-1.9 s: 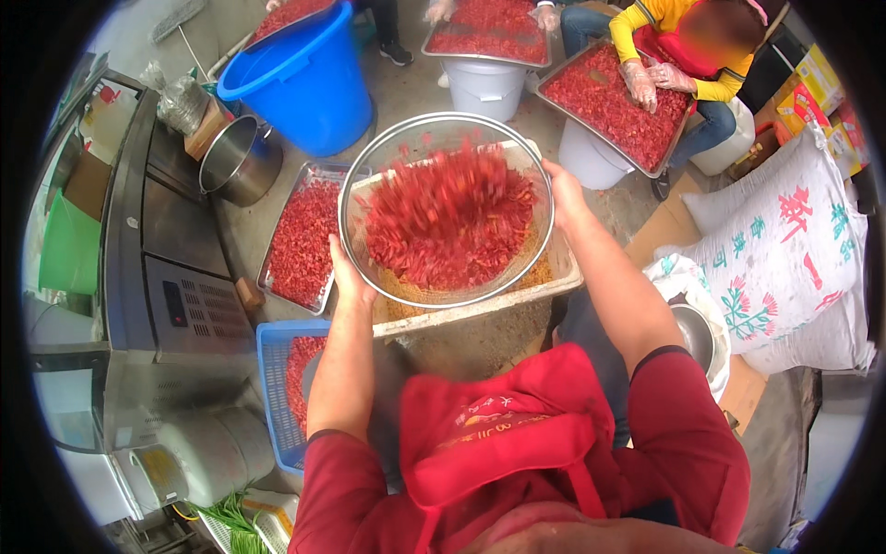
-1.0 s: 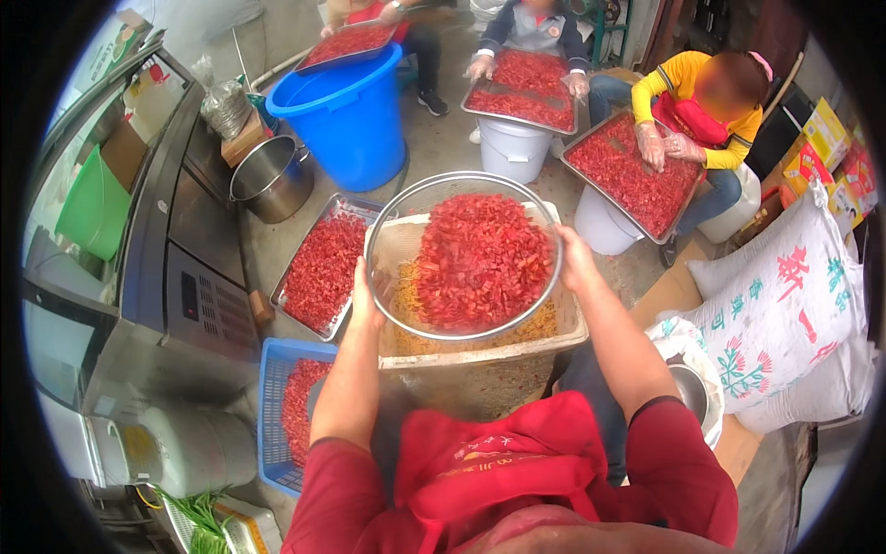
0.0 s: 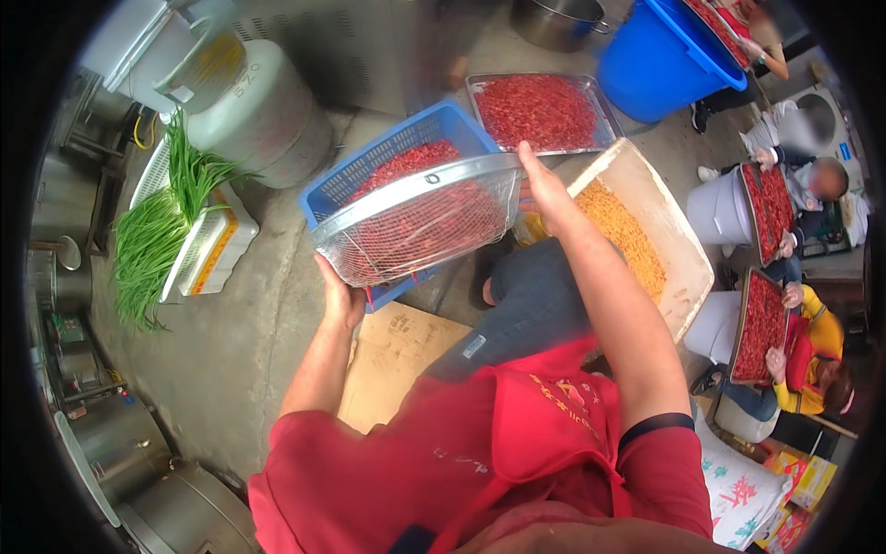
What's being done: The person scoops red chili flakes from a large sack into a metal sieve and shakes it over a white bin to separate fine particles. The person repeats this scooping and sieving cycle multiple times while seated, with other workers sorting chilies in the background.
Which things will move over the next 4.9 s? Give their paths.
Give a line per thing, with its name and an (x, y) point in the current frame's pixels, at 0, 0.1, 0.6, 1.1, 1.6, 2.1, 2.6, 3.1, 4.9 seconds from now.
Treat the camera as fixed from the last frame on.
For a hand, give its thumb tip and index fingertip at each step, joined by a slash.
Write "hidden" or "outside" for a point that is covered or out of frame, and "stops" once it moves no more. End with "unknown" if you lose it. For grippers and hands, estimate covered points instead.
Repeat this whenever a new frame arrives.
round metal mesh sieve: (419, 219) (413, 211) (389, 188) (428, 174) (707, 260) (635, 231) (616, 225) (611, 223) (630, 225)
stainless steel bowl: (640, 476) (640, 476) (640, 476) (640, 476) (640, 476) (640, 476) (633, 464) (639, 468) (629, 452)
left hand: (314, 256)/(350, 238) (317, 255)/(354, 246) (297, 250)/(335, 243) (293, 216)/(349, 211) (628, 235)/(621, 245) (592, 230)/(589, 237) (573, 222)/(571, 230) (567, 223)/(567, 231) (587, 233)/(589, 238)
right hand: (525, 143)/(514, 156) (502, 133)/(499, 148) (471, 101)/(478, 115) (561, 111)/(543, 117) (785, 301)/(774, 278) (581, 501)/(572, 497) (598, 467)/(591, 464) (595, 482)/(608, 493) (590, 463)/(589, 459)

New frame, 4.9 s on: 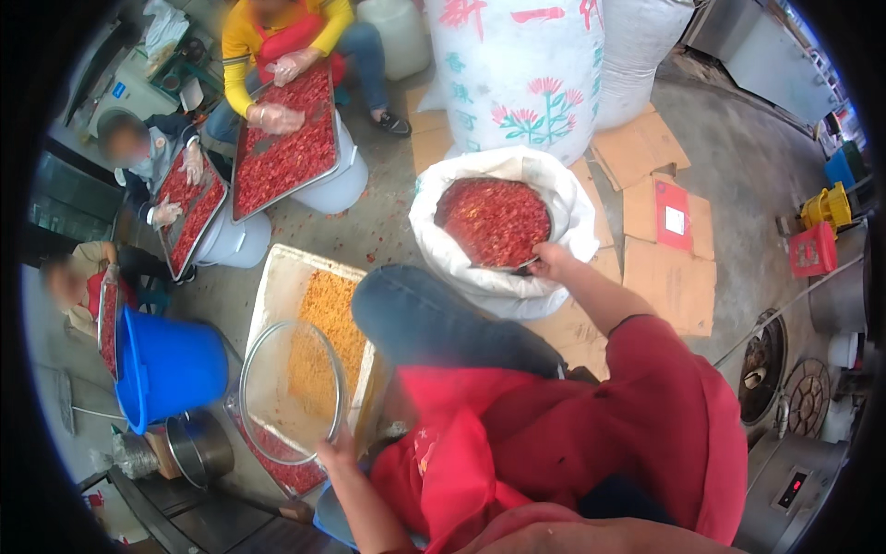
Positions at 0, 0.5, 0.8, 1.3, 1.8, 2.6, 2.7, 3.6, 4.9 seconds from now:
round metal mesh sieve: (292, 392) (287, 389) (286, 381) (285, 357) (286, 366) (292, 372) (297, 370) (304, 383) (292, 379)
stainless steel bowl: (494, 223) (512, 228) (476, 198) (257, 294) (246, 373) (453, 188) (526, 221) (511, 217) (321, 202)
left hand: (324, 431)/(327, 418) (320, 429)/(328, 417) (322, 417)/(323, 405) (330, 390)/(318, 391) (331, 390)/(321, 389) (337, 403)/(333, 393) (337, 407)/(335, 399) (334, 426)/(338, 413) (342, 404)/(333, 393)
right hand: (533, 246)/(530, 247) (553, 249)/(545, 249) (531, 210)/(521, 210) (302, 249)/(303, 249) (245, 321)/(212, 308) (515, 174)/(517, 174) (566, 201)/(566, 201) (550, 229)/(553, 214) (404, 166)/(401, 160)

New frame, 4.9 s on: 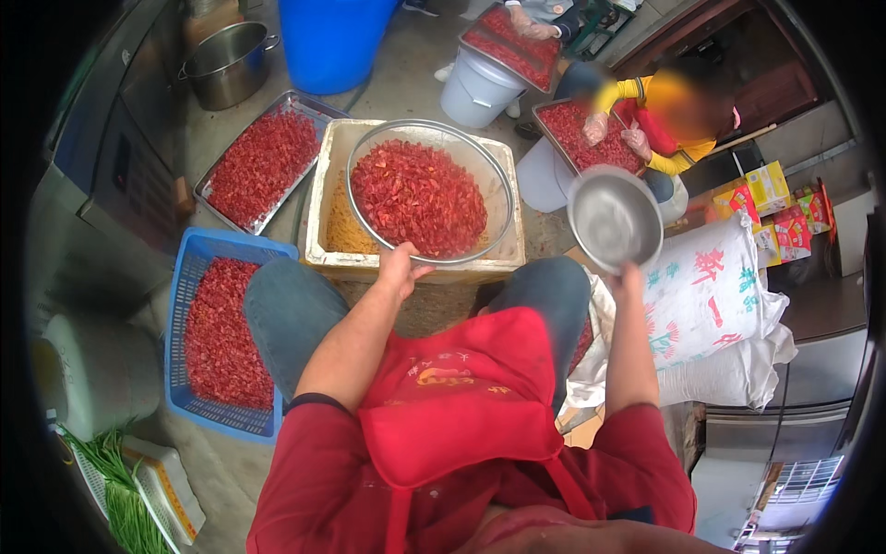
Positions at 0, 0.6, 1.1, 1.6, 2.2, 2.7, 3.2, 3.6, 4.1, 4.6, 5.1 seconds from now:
round metal mesh sieve: (429, 191) (461, 171) (443, 156) (422, 147) (419, 153) (426, 155) (437, 156) (430, 155) (420, 155) (427, 151) (445, 157)
stainless steel bowl: (615, 219) (619, 316) stops
left hand: (419, 251)/(415, 236) (419, 222)/(424, 214) (350, 149)/(358, 147) (312, 116)/(332, 127) (312, 124)/(327, 133) (310, 127)/(331, 137) (311, 132)/(337, 138) (314, 132)/(335, 140) (299, 133)/(329, 141) (309, 127)/(336, 136) (321, 133)/(347, 142)
right hand: (626, 266)/(625, 261) (597, 251)/(608, 238) (527, 160)/(514, 158) (522, 137)/(501, 143) (519, 136)/(495, 139) (524, 140)/(499, 143) (526, 145)/(501, 147) (530, 144)/(504, 144) (529, 145)/(497, 150) (535, 144)/(504, 148) (538, 147)/(508, 152)

